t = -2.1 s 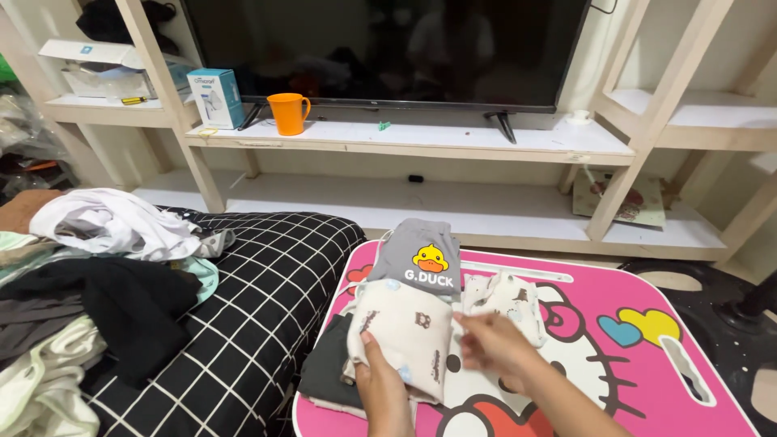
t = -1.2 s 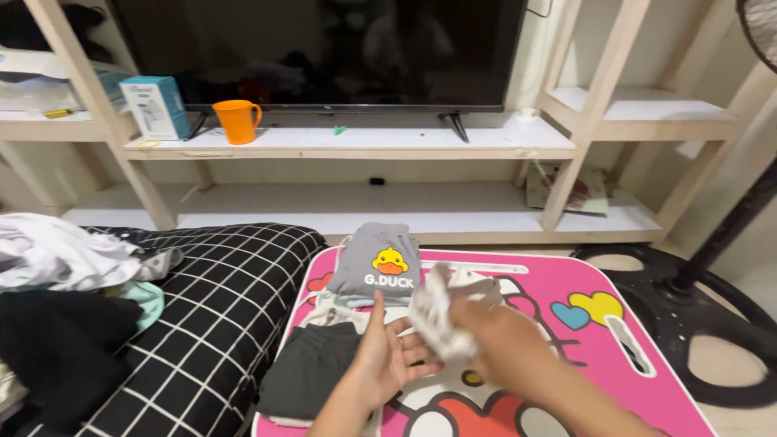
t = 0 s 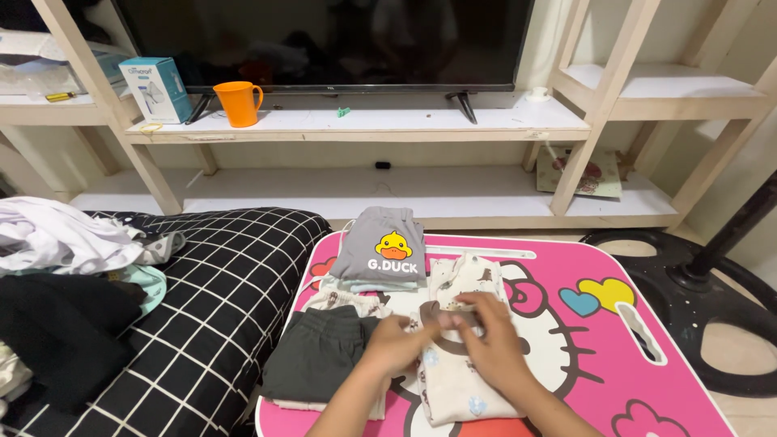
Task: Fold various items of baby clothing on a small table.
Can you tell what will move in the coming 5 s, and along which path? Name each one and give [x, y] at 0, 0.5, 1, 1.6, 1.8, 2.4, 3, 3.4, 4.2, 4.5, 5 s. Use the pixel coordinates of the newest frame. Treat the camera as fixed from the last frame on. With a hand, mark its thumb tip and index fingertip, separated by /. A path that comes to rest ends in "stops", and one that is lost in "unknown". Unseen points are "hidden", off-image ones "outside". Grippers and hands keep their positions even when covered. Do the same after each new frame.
cream printed baby shirt with brown collar: [459, 371] [508, 276] [482, 218] [374, 338] stops
white baby tank top: [51, 235] [51, 235] [51, 235] [51, 235] [51, 235] [51, 235] [22, 236] [152, 225] [350, 254] [343, 266] [339, 300]
left hand: [440, 323]/[421, 335] [445, 273]/[450, 286] [449, 285]/[440, 256] [467, 295]/[450, 262] [465, 300]/[453, 254] outside outside [186, 224]/[161, 193] [283, 273]/[288, 260] [266, 241]/[296, 232] [290, 229]/[303, 224]
right hand: [456, 321]/[458, 300] [509, 294]/[497, 299] [485, 263]/[508, 244] [470, 276]/[471, 253] [465, 268]/[476, 239] [162, 260]/[159, 206] [110, 242]/[119, 241] [181, 193]/[148, 154] [393, 164]/[414, 170] [391, 254]/[392, 257] [388, 289]/[373, 268]

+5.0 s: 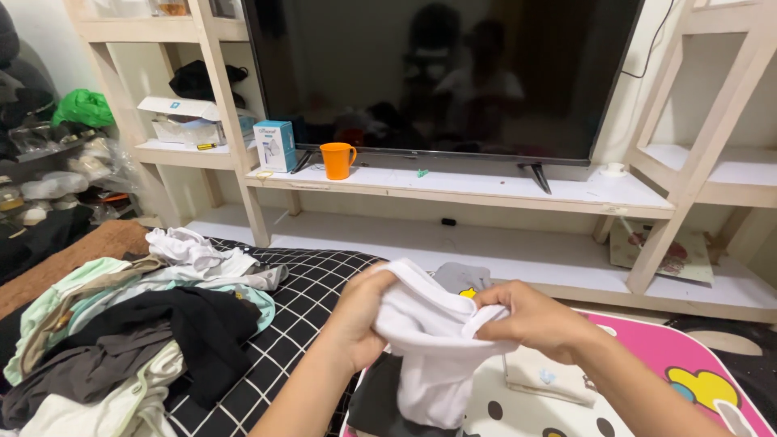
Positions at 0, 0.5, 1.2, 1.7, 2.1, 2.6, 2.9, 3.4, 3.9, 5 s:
white baby tank top: [435, 337] [426, 336] [444, 376] [430, 315] [414, 266] [405, 242] [401, 249] [417, 252] [440, 266] [428, 261]
left hand: [399, 271]/[409, 267] [369, 288]/[391, 290] [433, 361]/[429, 373] [398, 291]/[388, 275] [365, 220]/[349, 210] [328, 191]/[316, 193] [320, 179]/[303, 180] [302, 165]/[302, 174] [334, 203]/[336, 207] [312, 183]/[316, 186]
right hand: [476, 335]/[461, 315] [477, 360]/[454, 323] [509, 419]/[492, 415] [503, 298]/[490, 297] [491, 205]/[501, 200] [491, 202]/[495, 190] [500, 191]/[509, 191] [533, 172]/[539, 165] [550, 153]/[533, 163] [541, 164]/[525, 181]

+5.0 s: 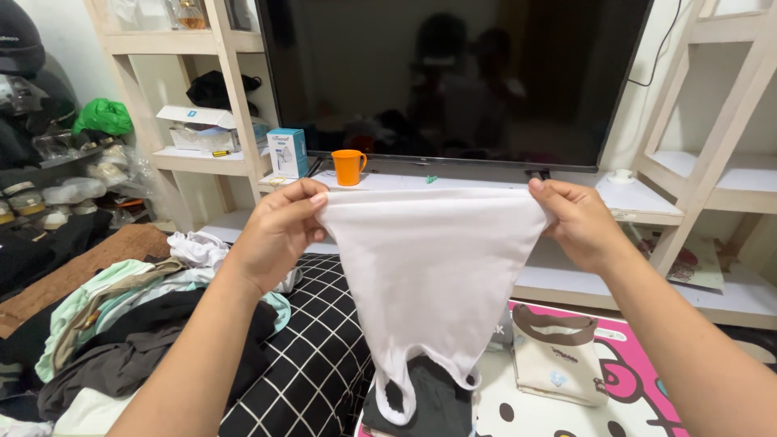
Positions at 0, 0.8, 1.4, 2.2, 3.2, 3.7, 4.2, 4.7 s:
white baby tank top: [431, 274] [434, 336] [419, 424] [419, 314] [464, 343] [432, 386] [426, 372] [416, 379]
folded dark grey shorts: [427, 401] [427, 401] [421, 393] [412, 384] outside stops
left hand: [320, 198]/[323, 200] [343, 366]/[353, 347] [366, 371]/[364, 392] [351, 274]/[355, 254] [365, 285]/[354, 295] [367, 336]/[363, 338] [369, 361]/[361, 349] [403, 431]/[379, 428]
right hand: [541, 180]/[525, 196] [541, 314]/[540, 317] [472, 373]/[476, 384] [508, 254]/[519, 250] [541, 263]/[533, 267] [490, 339]/[495, 330] [416, 427]/[413, 407] [428, 348]/[428, 364]

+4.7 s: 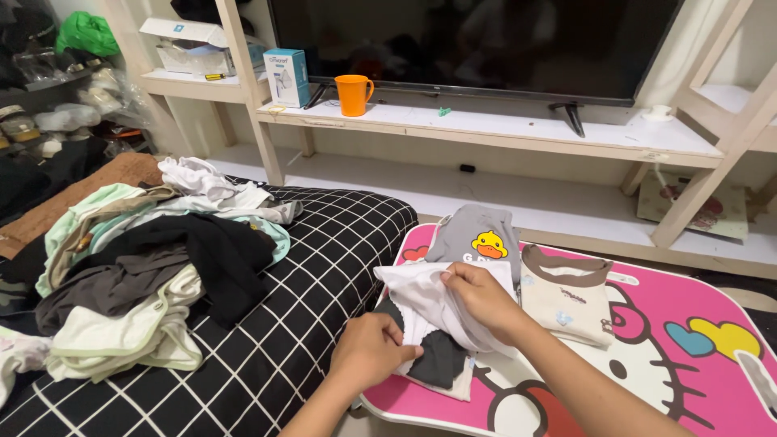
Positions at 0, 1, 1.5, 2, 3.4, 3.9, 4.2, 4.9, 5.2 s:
white baby tank top: [432, 303] [462, 306] [428, 299] [455, 297] [456, 310] [445, 307] [447, 303] [488, 280] [495, 268]
left hand: [419, 350]/[395, 346] [428, 299]/[417, 295] [494, 349]/[481, 285] [444, 267]/[447, 282] [440, 249]/[449, 267] [391, 259]/[377, 286] [392, 246]/[387, 258] [483, 199]/[488, 190] [495, 205]/[498, 194]
right hand: [445, 275]/[444, 291] [503, 294]/[502, 300] [524, 270]/[511, 286] [506, 348]/[506, 322] [523, 275]/[520, 288] [494, 273]/[501, 277] [502, 264]/[507, 264] [530, 208]/[516, 204] [507, 197]/[509, 170]

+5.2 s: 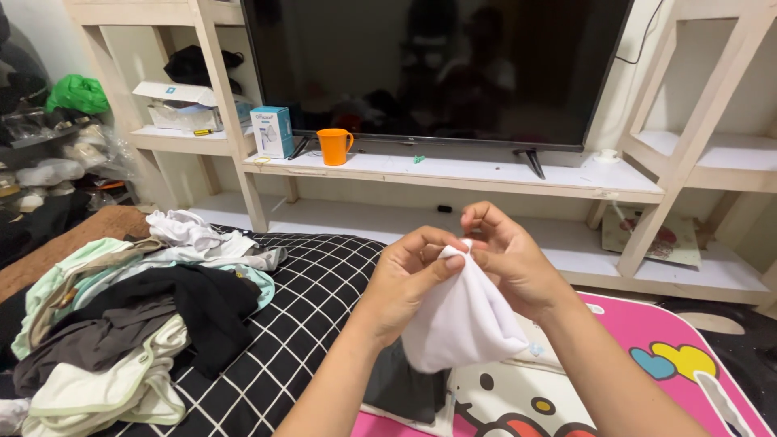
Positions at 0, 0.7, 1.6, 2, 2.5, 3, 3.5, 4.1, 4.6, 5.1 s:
white baby tank top: [461, 318] [446, 353] [403, 357] [399, 353] [414, 354] [502, 377] [507, 393] [480, 369] stops
mint green baby pants: [66, 269] [66, 269] [66, 269] [66, 269] [66, 269] [66, 269] [66, 269] [66, 269] [66, 269] [96, 266]
left hand: [457, 260]/[460, 250] [418, 281]/[410, 245] [396, 360]/[381, 374] [380, 346]/[372, 373] [399, 339]/[374, 347] [476, 356]/[459, 345] [473, 385]/[474, 365] [273, 291]/[263, 268] [160, 357]/[114, 325] [102, 295]/[59, 288]
right hand: [468, 252]/[468, 227] [421, 309]/[442, 295] [397, 338]/[397, 329] [405, 355]/[425, 333] [429, 350]/[440, 342] [514, 378]/[526, 354] [524, 405]/[517, 390] [368, 294]/[367, 273] [163, 322]/[138, 273] [200, 337]/[183, 303]

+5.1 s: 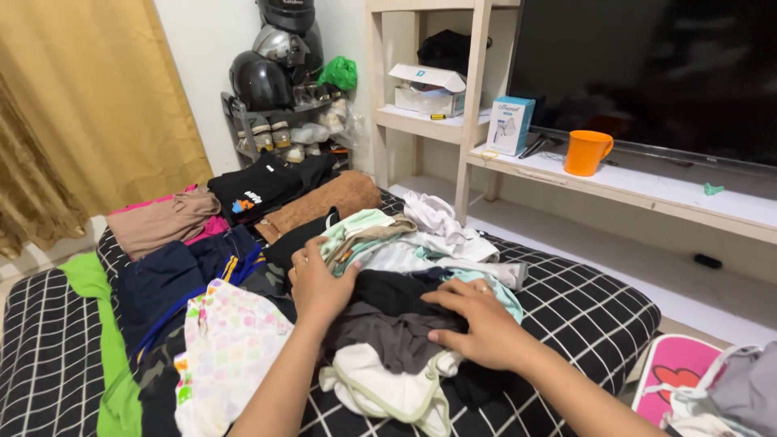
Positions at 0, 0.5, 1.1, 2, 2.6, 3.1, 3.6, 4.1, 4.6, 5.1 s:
mint green baby pants: [350, 231] [346, 220] [500, 322] outside [680, 428] [772, 407] [763, 418] [629, 315] [660, 375] [750, 379]
left hand: [355, 262]/[328, 244] [350, 212]/[340, 212] [594, 226]/[600, 209] [774, 335]/[738, 329] outside outside outside [547, 260]/[552, 274] [754, 333]/[756, 305] outside
right hand: [433, 342]/[422, 299] [438, 335]/[430, 295] [570, 263]/[583, 255] [769, 361]/[746, 366] [652, 348]/[636, 329] [659, 327]/[644, 312] [682, 321]/[661, 320] outside [724, 368]/[692, 352] [691, 295]/[658, 285]

